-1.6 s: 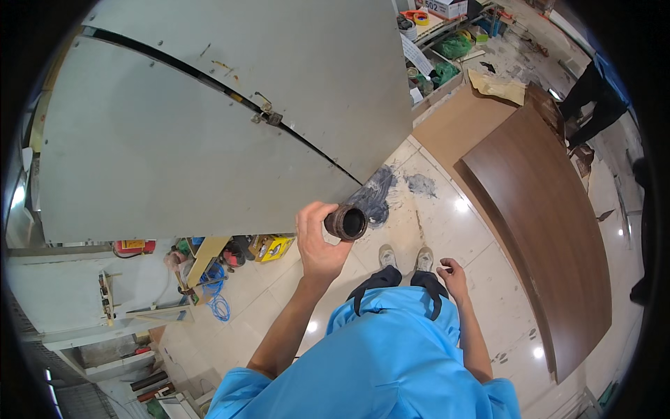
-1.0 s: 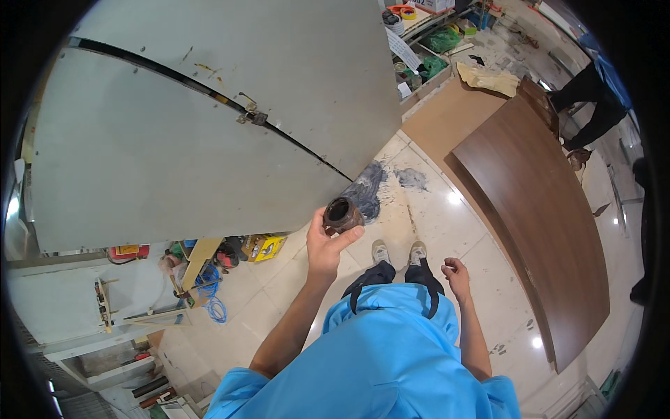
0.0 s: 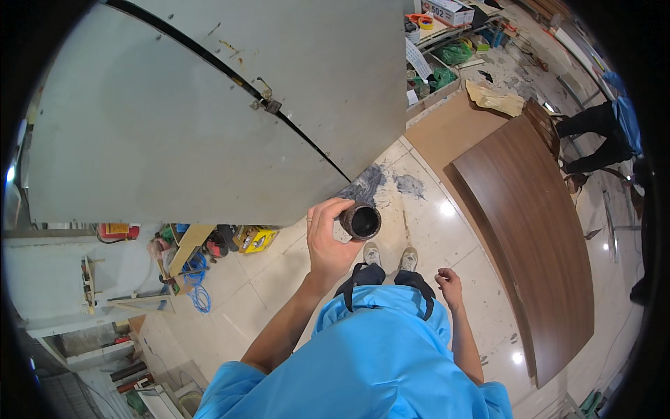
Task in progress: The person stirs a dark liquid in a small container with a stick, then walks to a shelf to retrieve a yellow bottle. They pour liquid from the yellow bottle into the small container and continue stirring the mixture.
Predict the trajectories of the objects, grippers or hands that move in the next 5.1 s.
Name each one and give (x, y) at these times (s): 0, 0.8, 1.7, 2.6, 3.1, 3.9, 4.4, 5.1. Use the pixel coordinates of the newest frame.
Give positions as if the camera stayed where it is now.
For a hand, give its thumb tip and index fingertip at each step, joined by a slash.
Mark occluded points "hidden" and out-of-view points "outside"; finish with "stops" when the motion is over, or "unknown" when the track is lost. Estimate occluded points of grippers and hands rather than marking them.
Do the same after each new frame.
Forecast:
small dark brown jar: (360, 221) (365, 209) (412, 90) (440, 37) (440, 26) (442, 15) (460, 24) (465, 32)
thin white stirring stick: hidden hidden hidden hidden hidden (460, 7) (471, 17) (478, 26)
left hand: (369, 229)/(347, 202) (380, 223)/(359, 195) (423, 102)/(408, 79) (451, 43)/(432, 32) (450, 30)/(432, 24) (448, 23)/(434, 8) (463, 33)/(454, 13) (467, 41)/(461, 21)
right hand: (435, 276)/(437, 271) (443, 282)/(446, 279) (462, 196)/(463, 197) (439, 28)/(441, 33) (432, 22)/(435, 25) (469, 5)/(470, 7) (477, 23)/(476, 16) (480, 30)/(483, 28)

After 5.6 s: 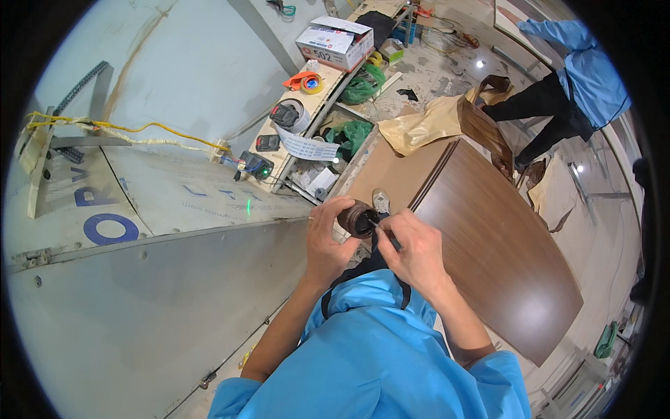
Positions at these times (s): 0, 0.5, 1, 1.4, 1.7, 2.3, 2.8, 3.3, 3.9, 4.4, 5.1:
small dark brown jar: (358, 219) (369, 221) (374, 225) (370, 223) (375, 224) (375, 227) (375, 219) (373, 222) (378, 225) (376, 235) (381, 236)
thin white stirring stick: (376, 225) (383, 234) (386, 239) (391, 229) (388, 239) (395, 233) (403, 231) (400, 233) (398, 235) (393, 234) (390, 243)
left hand: (361, 234)/(350, 203) (371, 235)/(365, 204) (375, 240)/(370, 209) (372, 237)/(368, 207) (373, 240)/(372, 208) (375, 242)/(372, 210) (379, 235)/(368, 201) (381, 239)/(365, 204) (384, 245)/(368, 209) (377, 247)/(371, 217) (381, 251)/(376, 220)
right hand: (379, 233)/(384, 231) (389, 237)/(394, 236) (392, 240)/(400, 240) (394, 239)/(399, 239) (394, 240)/(401, 241) (397, 239)/(401, 237) (419, 234)/(419, 239) (419, 233)/(417, 244) (412, 241)/(417, 247) (394, 247)/(399, 243) (396, 254)/(400, 251)

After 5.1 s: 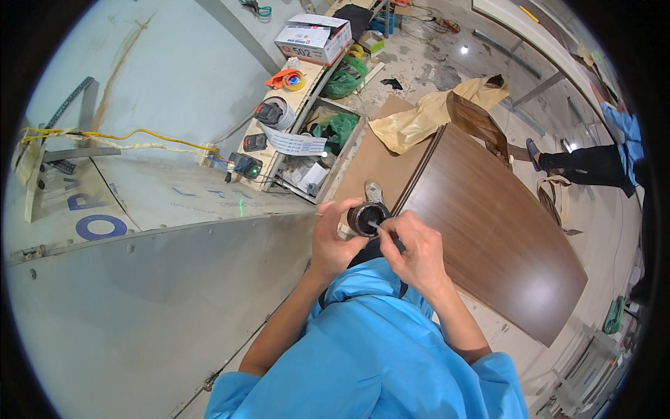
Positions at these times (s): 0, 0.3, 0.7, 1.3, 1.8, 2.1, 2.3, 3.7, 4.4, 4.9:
small dark brown jar: (366, 219) (368, 218) (367, 218) (367, 217) (369, 220) (370, 222) (370, 226) (347, 231) (341, 230) (337, 231)
thin white stirring stick: (375, 224) (372, 230) (372, 230) (374, 225) (383, 225) (388, 222) (383, 220) (361, 224) (341, 233) (343, 241)
left hand: (368, 235)/(359, 203) (365, 235)/(357, 201) (364, 235)/(359, 202) (368, 235)/(360, 202) (373, 238)/(364, 205) (372, 241)/(366, 206) (371, 244)/(367, 209) (324, 222)/(354, 210) (315, 212)/(351, 216) (312, 210)/(344, 218)
right hand: (382, 235)/(385, 231) (379, 235)/(382, 232) (378, 236)/(381, 230) (382, 231)/(386, 228) (387, 231)/(390, 224) (389, 229)/(393, 224) (388, 231)/(392, 226) (368, 238)/(370, 235) (352, 244)/(354, 239) (350, 245)/(350, 239)

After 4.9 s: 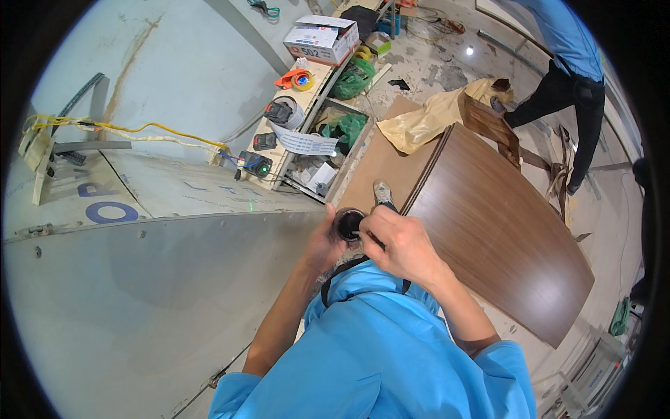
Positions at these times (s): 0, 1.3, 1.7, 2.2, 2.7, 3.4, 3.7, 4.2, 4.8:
small dark brown jar: (350, 225) (355, 217) (358, 216) (367, 214) (373, 215) (372, 211) (371, 203) (371, 203) (369, 213)
thin white stirring stick: (357, 233) (364, 228) (375, 215) (390, 221) (400, 219) (383, 221) (380, 208) (381, 202) (382, 216)
left hand: (324, 204)/(357, 212) (330, 195)/(363, 208) (330, 197)/(364, 205) (344, 201)/(372, 195) (349, 203)/(376, 194) (353, 205)/(377, 195) (350, 197)/(375, 188) (350, 195)/(376, 188) (347, 203)/(374, 196)
right hand: (363, 236)/(364, 230) (373, 233)/(376, 228) (382, 226)/(384, 223) (401, 223)/(403, 223) (415, 217)/(417, 225) (390, 222)/(394, 216) (387, 210)/(392, 203) (386, 208)/(392, 203) (382, 220)/(388, 213)

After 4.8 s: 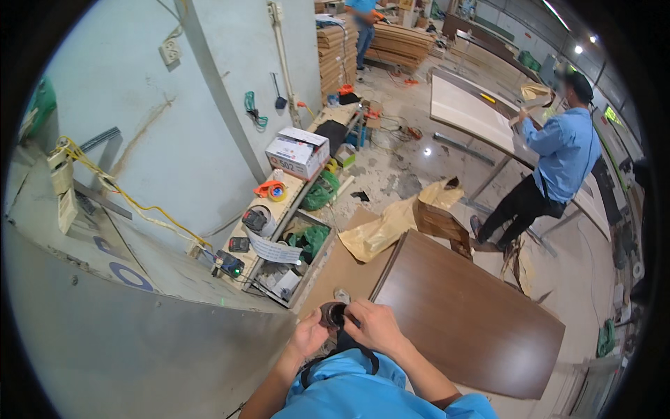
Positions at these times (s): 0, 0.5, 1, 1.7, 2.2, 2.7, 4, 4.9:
small dark brown jar: (333, 315) (333, 315) (332, 315) (322, 318) (335, 313) (292, 328) (304, 330) (342, 311)
left hand: (315, 308)/(336, 302) (312, 307)/(335, 304) (312, 306)/(335, 304) (303, 307)/(328, 304) (314, 306)/(332, 303) (277, 330)/(286, 322) (290, 333)/(302, 324) (327, 303)/(347, 299)
right hand: (344, 320)/(349, 315) (345, 323)/(350, 320) (343, 321)/(347, 318) (344, 317)/(348, 315) (349, 314)/(348, 310) (305, 306)/(303, 310) (314, 329)/(310, 324) (359, 311)/(362, 306)

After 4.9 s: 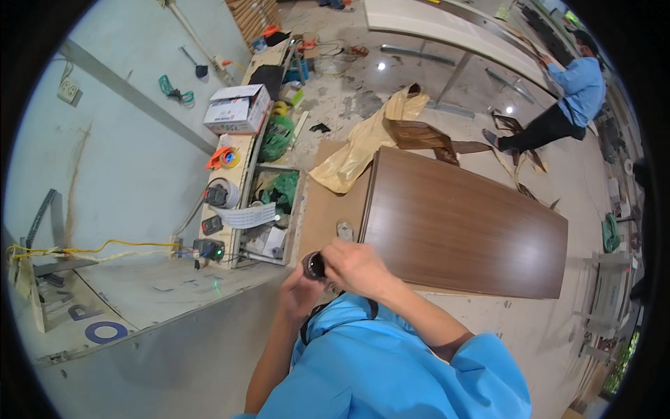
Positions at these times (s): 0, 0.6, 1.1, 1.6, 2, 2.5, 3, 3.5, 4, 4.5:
small dark brown jar: (315, 266) (320, 187) (316, 163) (309, 167) (301, 166) (276, 151) (281, 143) (279, 154) (296, 163) (277, 195)
thin white stirring stick: hidden (329, 177) (325, 144) (314, 150) (301, 149) (283, 143) (289, 136) (287, 145) (305, 150) (279, 184)
left hand: (297, 263)/(318, 251) (299, 180)/(322, 175) (299, 159)/(316, 150) (291, 166)/(307, 158) (282, 169)/(295, 159) (260, 155)/(268, 143) (265, 147)/(270, 133) (266, 159)/(269, 145) (286, 171)/(288, 156) (268, 209)/(268, 189)
right hand: (328, 266)/(330, 260) (335, 180)/(338, 177) (330, 146)/(334, 141) (323, 146)/(320, 143) (312, 147)/(307, 139) (343, 163)/(343, 158) (375, 208)/(375, 213) (379, 233)/(383, 234) (388, 224)/(389, 225) (370, 187)/(372, 191)

